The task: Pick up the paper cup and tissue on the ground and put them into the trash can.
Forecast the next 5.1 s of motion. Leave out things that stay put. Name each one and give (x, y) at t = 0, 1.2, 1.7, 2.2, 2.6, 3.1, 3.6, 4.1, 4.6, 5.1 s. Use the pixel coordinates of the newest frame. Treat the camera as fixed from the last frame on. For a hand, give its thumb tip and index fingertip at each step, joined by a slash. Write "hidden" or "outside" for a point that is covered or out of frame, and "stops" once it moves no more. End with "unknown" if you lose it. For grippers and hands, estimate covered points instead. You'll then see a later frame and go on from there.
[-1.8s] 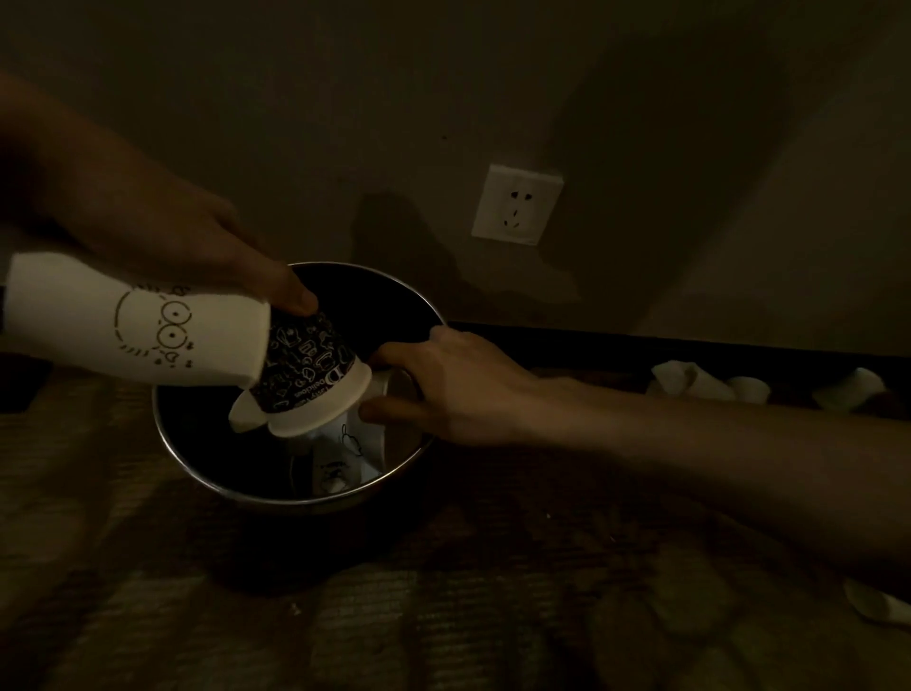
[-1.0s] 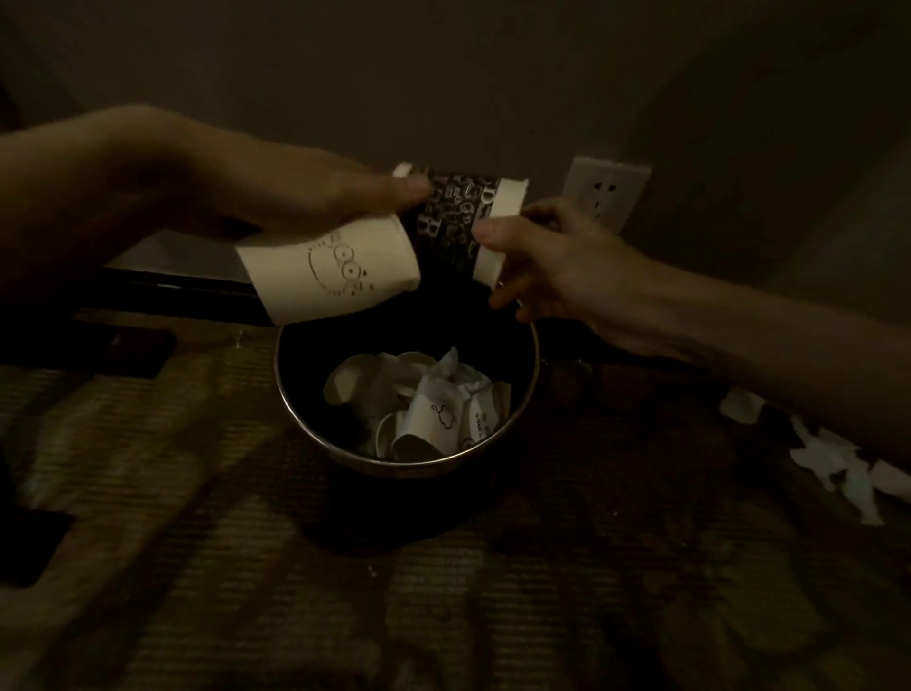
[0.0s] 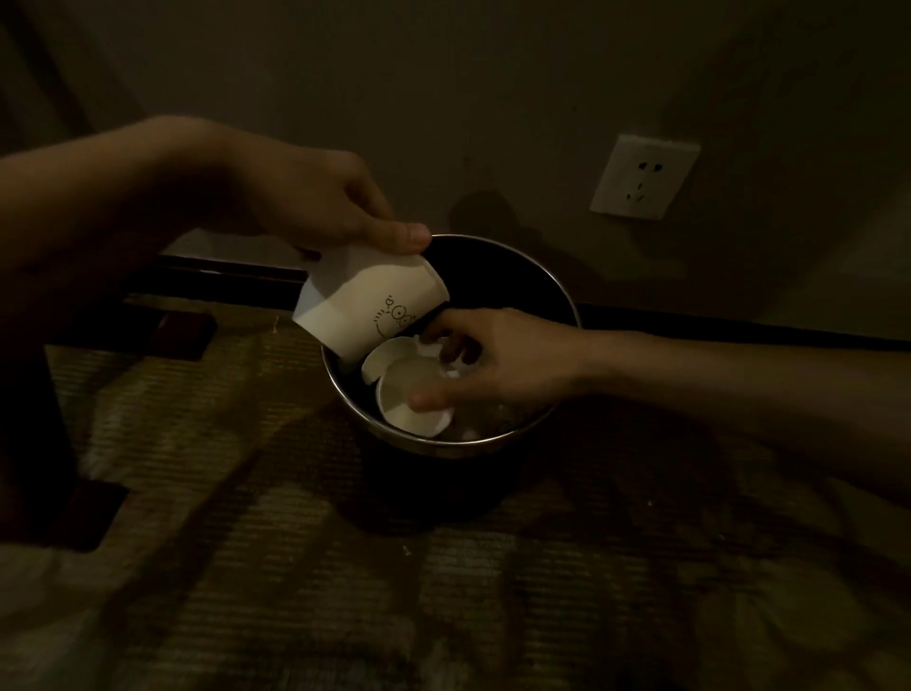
white paper cup with cartoon face: (370, 299) (447, 330) hidden hidden hidden hidden hidden hidden hidden hidden
smiley paper cup: hidden hidden hidden outside outside outside outside outside outside (890, 595)
small crumpled tissue: hidden hidden hidden outside outside outside outside outside outside (882, 535)
left hand: (423, 236)/(404, 282) (461, 276)/(462, 278) (788, 382)/(738, 391) outside outside outside outside outside outside outside
right hand: (409, 392)/(410, 344) (474, 298)/(485, 307) (861, 458)/(880, 483) outside outside outside outside outside outside outside

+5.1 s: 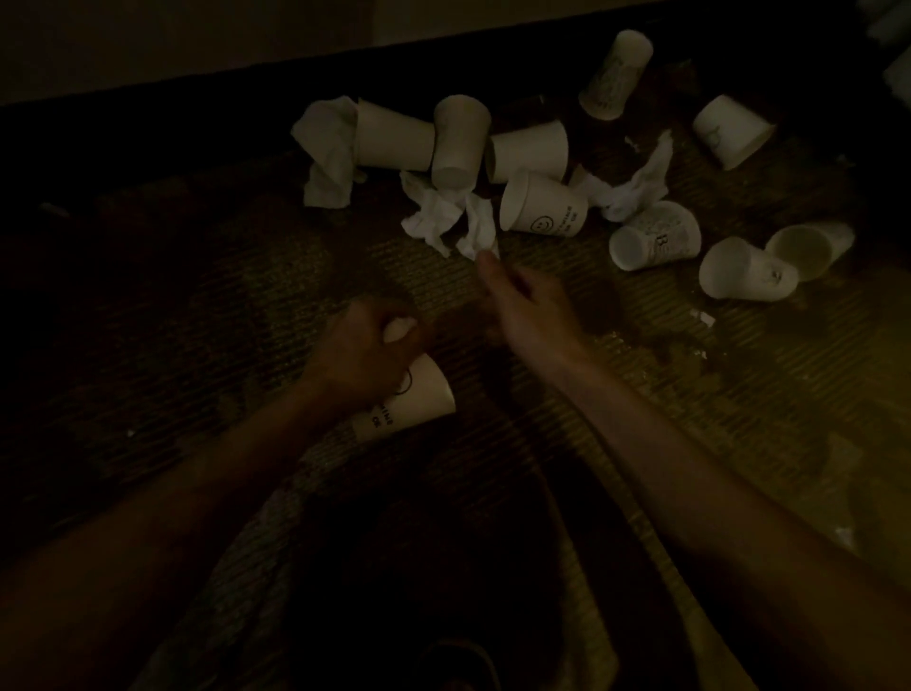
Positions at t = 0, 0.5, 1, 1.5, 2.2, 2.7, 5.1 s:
smiley paper cup: (408, 399) (378, 370) (364, 389) (396, 386) (497, 309) (517, 276) hidden
small crumpled tissue: (399, 329) (357, 310) hidden hidden hidden hidden hidden
crumpled white tissue: (477, 228) (450, 216) (404, 293) (368, 280) (374, 260) hidden hidden
left hand: (434, 320)/(431, 336) (393, 296)/(388, 313) (405, 320)/(395, 279) (395, 283)/(394, 301) (376, 255)/(390, 259) (459, 227)/(441, 200) unknown
right hand: (477, 251)/(466, 271) (399, 238)/(426, 236) (458, 232)/(414, 270) (442, 238)/(394, 264) (474, 283)/(490, 274) (507, 243)/(513, 243) unknown

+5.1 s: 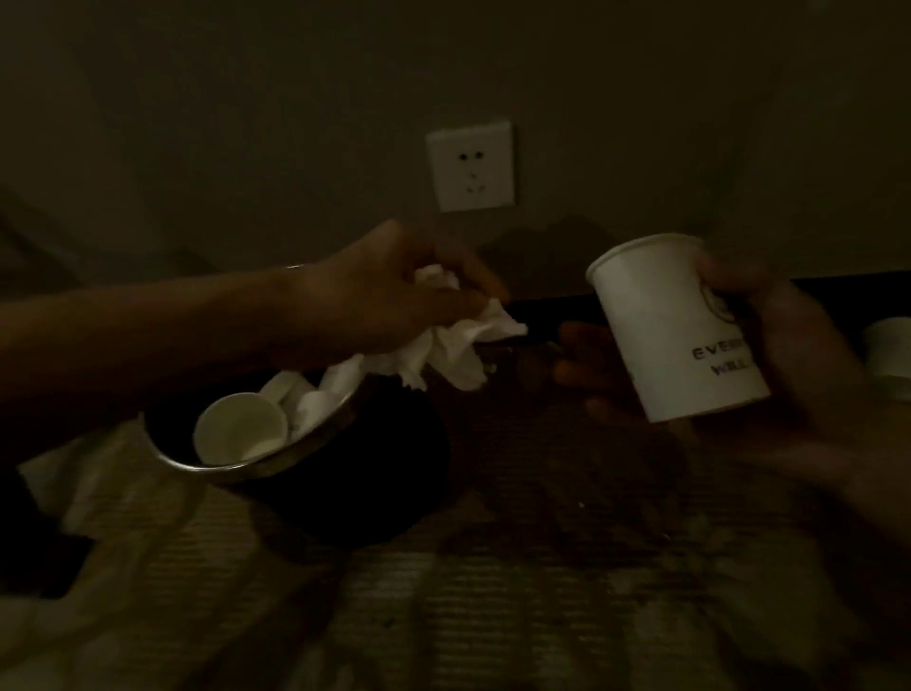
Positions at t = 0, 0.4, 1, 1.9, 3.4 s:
smiley paper cup: hidden hidden (296, 282) (301, 340) hidden
large crumpled tissue: (448, 339) (335, 357) (191, 380) hidden hidden

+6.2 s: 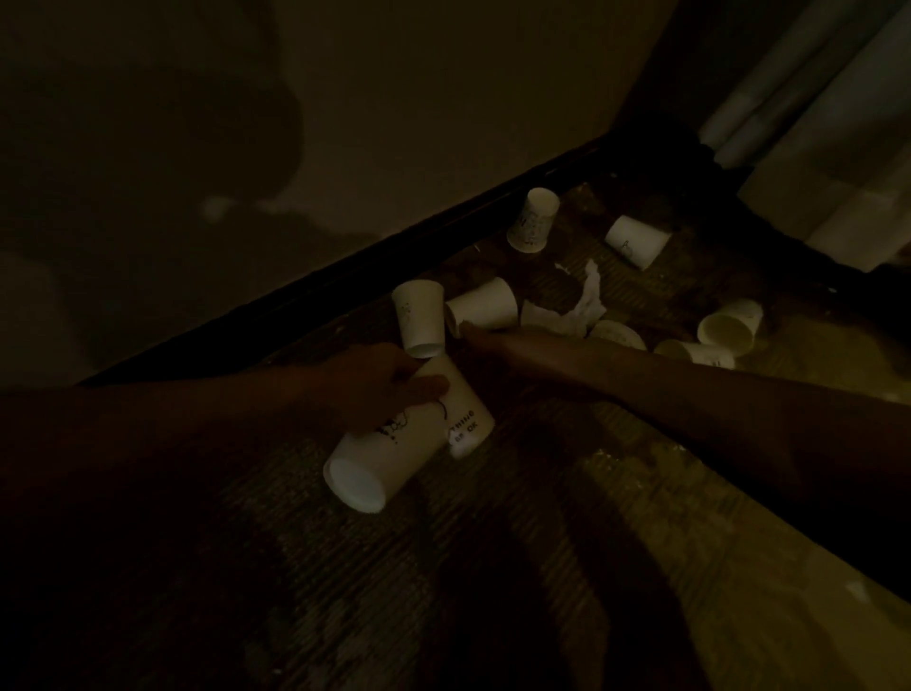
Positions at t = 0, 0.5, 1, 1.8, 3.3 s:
white paper cup with small cartoon logo: (384, 456) (384, 424) (365, 574) hidden hidden
smiley paper cup: (461, 410) (453, 385) (466, 497) hidden hidden
white paper cup with cartoon face: (481, 308) (471, 307) (456, 435) hidden hidden
left hand: (445, 376)/(424, 406) (431, 342)/(416, 375) (429, 438)/(410, 459) unknown

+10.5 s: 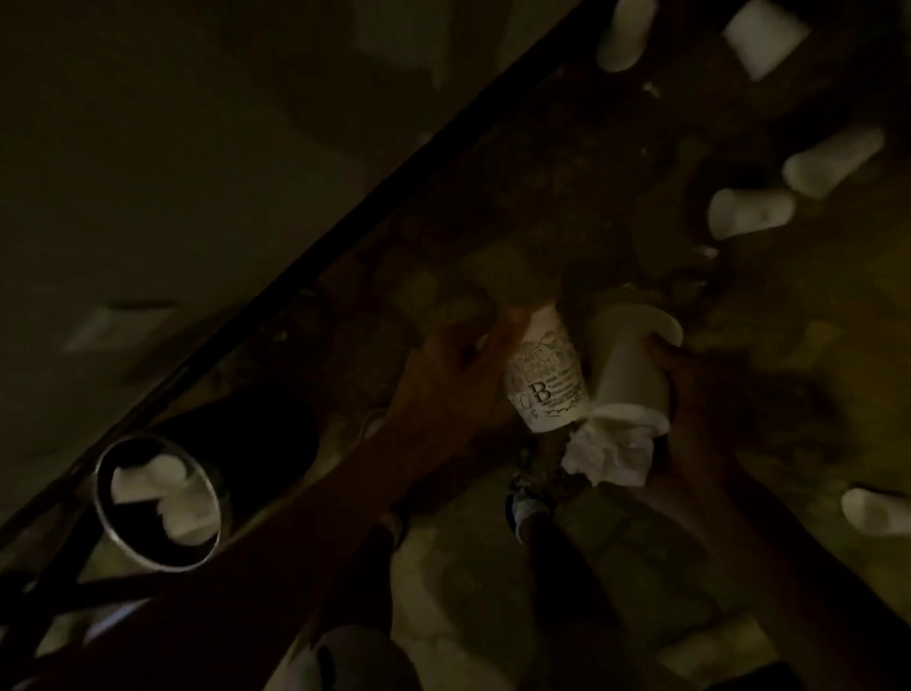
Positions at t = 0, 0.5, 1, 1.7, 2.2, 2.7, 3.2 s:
plain white paper cup: hidden (304, 512) (74, 594) (132, 561) (120, 565) (135, 559) (162, 581)
paper cup with letter B doodle print: (544, 368) (220, 565) (3, 651) (123, 537) (88, 555) stops
long crumpled tissue: hidden (317, 597) (107, 651) (152, 607) (107, 627) (116, 574) (181, 544)
left hand: (519, 316)/(520, 365) (156, 560)/(229, 548) outside/(49, 653) (121, 558)/(141, 529) (78, 664)/(82, 607) (112, 593)/(125, 588) (181, 560)/(165, 532)

